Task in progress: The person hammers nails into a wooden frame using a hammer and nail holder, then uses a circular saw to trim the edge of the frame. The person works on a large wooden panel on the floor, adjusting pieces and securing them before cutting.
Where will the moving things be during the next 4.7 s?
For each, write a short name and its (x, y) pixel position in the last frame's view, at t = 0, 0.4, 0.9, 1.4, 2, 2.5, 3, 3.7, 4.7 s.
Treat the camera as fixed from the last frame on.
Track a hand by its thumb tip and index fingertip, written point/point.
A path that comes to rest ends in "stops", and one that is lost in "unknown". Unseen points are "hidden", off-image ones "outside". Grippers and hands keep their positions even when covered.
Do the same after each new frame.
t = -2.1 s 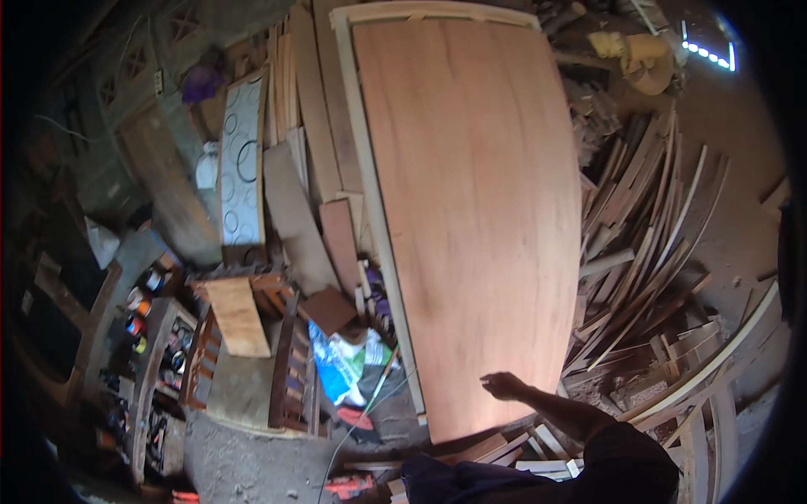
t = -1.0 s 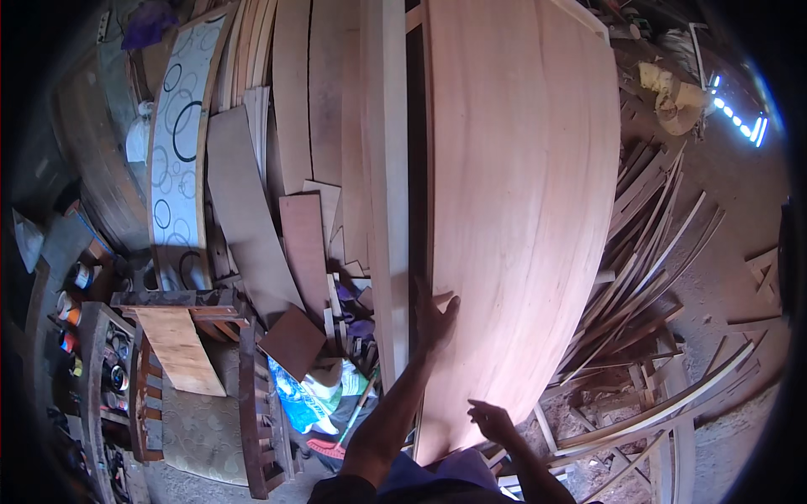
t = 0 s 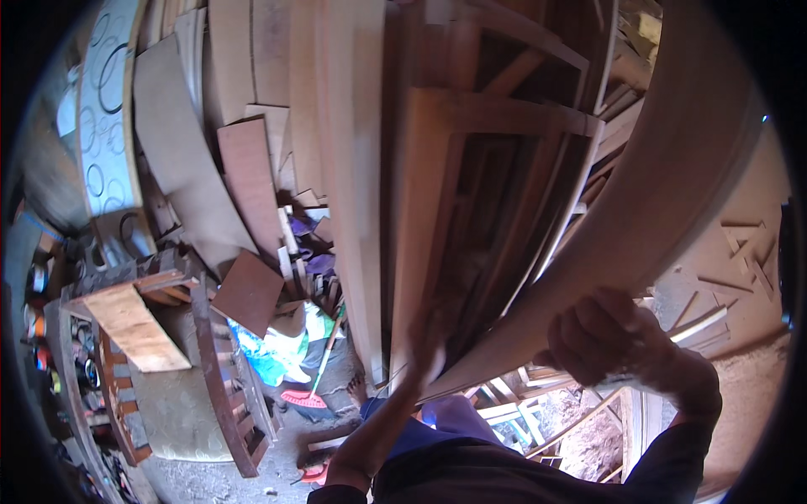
large plywood sheets: (649, 214) (676, 293) (721, 313) (737, 313) (734, 320) (714, 270) (505, 287) (470, 243) (449, 260)
power strip with extension cord: hidden hidden hidden hidden hidden hidden outside outside (401, 490)
left hand: (437, 313)/(440, 302) (444, 293)/(443, 288) (579, 190)/(562, 168) (579, 141)/(569, 142) (686, 34)/(691, 45) unknown
right hand: (545, 347)/(575, 325) (595, 421)/(621, 388) (612, 436)/(633, 412) (613, 432)/(632, 414) (616, 429)/(633, 416) (593, 412)/(620, 394) (475, 230)/(496, 228) (392, 124)/(379, 115) (372, 133)/(349, 122)

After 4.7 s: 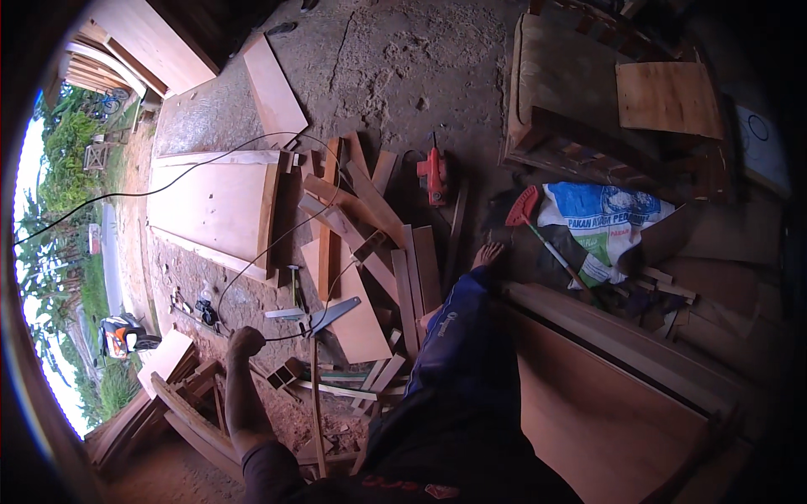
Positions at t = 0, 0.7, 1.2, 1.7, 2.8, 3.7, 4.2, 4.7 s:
large plywood sheets: (599, 422) (561, 378) (528, 356) (534, 345) (540, 341) (540, 336) hidden hidden
power strip with extension cord: (368, 246) (381, 256) stops
left hand: (262, 344)/(258, 343) (426, 269)/(427, 267) (454, 238)/(445, 234) (456, 246)/(460, 239) (381, 277)/(384, 280) (378, 260)/(380, 262) (374, 259)/(375, 262) (387, 268)/(394, 278)
right hand: (727, 412)/(742, 401) (634, 364)/(646, 355) (616, 363)/(627, 357) (611, 354)/(622, 349) (610, 349)/(618, 346) (612, 341)/(621, 331) (613, 355)/(622, 343) (606, 337)/(614, 327)

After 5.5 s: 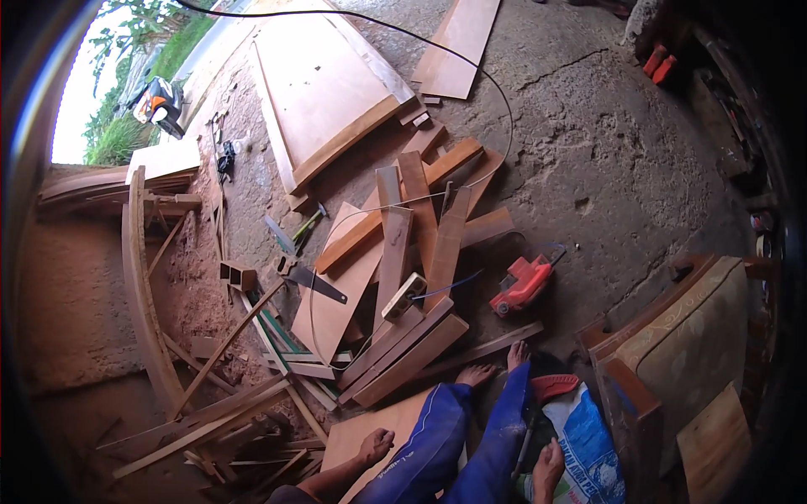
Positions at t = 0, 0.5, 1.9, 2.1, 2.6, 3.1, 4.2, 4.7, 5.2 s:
red electric planer: (523, 285) (524, 286) (574, 381) (585, 389) (561, 355) (441, 372) (268, 294) (218, 231) (204, 213)
left hand: (392, 431)/(391, 437) (421, 500)/(424, 500) (439, 492)/(450, 489) (429, 495)/(439, 491) outside/(418, 503) outside (221, 427)/(229, 431) (175, 323)/(183, 327) (158, 190)/(162, 190)
right hand: (546, 450)/(552, 441) (542, 295)/(533, 282) (572, 387)/(571, 355) (579, 389)/(582, 359) (559, 371)/(574, 347) (431, 400)/(446, 368) (265, 304)/(277, 284) (214, 239)/(232, 225) (197, 215)/(208, 213)

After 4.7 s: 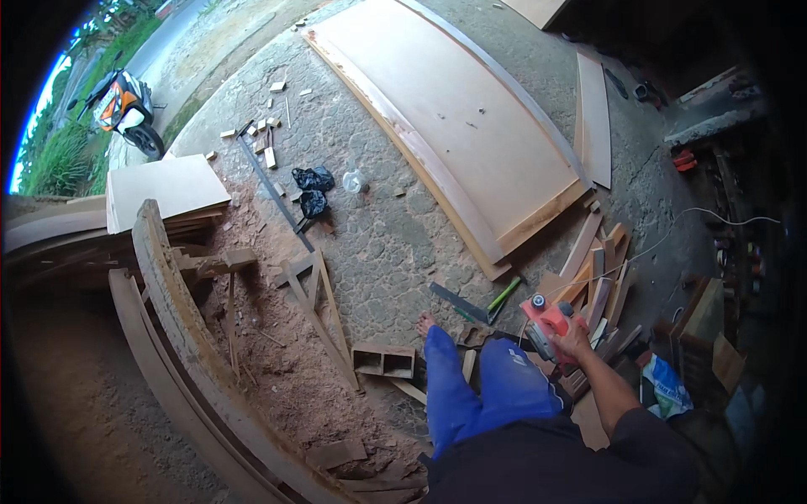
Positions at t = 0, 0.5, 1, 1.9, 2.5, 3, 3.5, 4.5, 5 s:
red electric planer: (552, 328) (525, 309) (494, 309) (442, 334) (483, 282) (494, 323) (481, 282) (484, 260) (496, 252)
left hand: (404, 459)/(401, 455) (243, 250)/(247, 249) (344, 165)/(343, 169) (369, 180)/(368, 183) (450, 201)/(454, 196) (429, 306)/(449, 315) (464, 213)/(469, 209) (474, 203)/(481, 194) (474, 204)/(480, 195)
right hand: (547, 337)/(557, 316) (516, 315)/(525, 308) (475, 326)/(505, 322) (430, 342)/(449, 347) (479, 285)/(485, 287) (491, 343)/(504, 343) (474, 286)/(480, 287) (489, 267)/(480, 267) (504, 258)/(494, 259)

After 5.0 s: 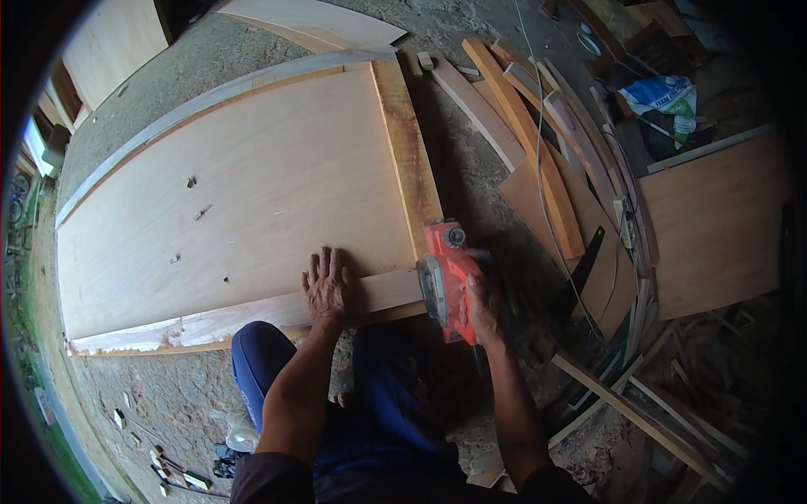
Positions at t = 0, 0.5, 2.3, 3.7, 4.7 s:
red electric planer: (451, 283) (435, 229) (436, 217) (412, 210) (434, 224)
right hand: (472, 276)/(463, 292) (453, 202)/(444, 222) (454, 190)/(443, 200) (421, 183)/(418, 203) (450, 199)/(445, 218)

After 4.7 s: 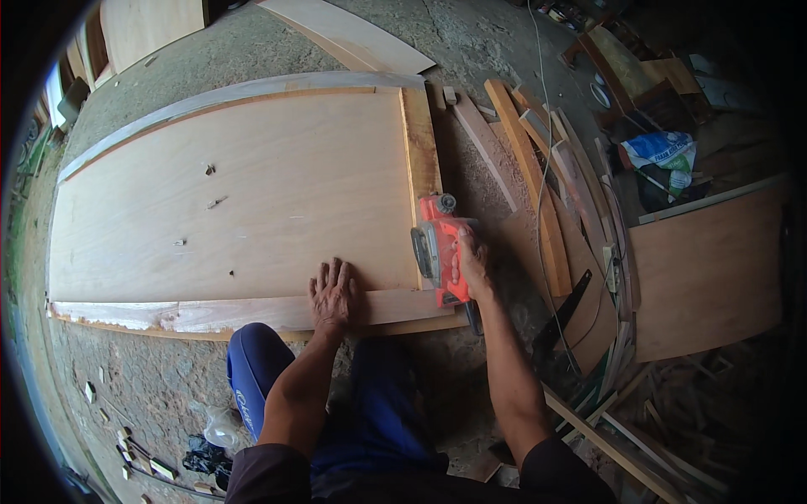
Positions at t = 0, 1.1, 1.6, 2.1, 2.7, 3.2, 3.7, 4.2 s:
red electric planer: (444, 251) (439, 295) (442, 248) (446, 237) (435, 302) (448, 241) (445, 242) (434, 301)
right hand: (462, 230)/(453, 247) (457, 290)/(447, 305) (459, 223)/(452, 244) (466, 213)/(456, 230) (451, 298)/(440, 303) (468, 216)/(458, 233) (465, 222)/(455, 238) (453, 300)/(445, 312)

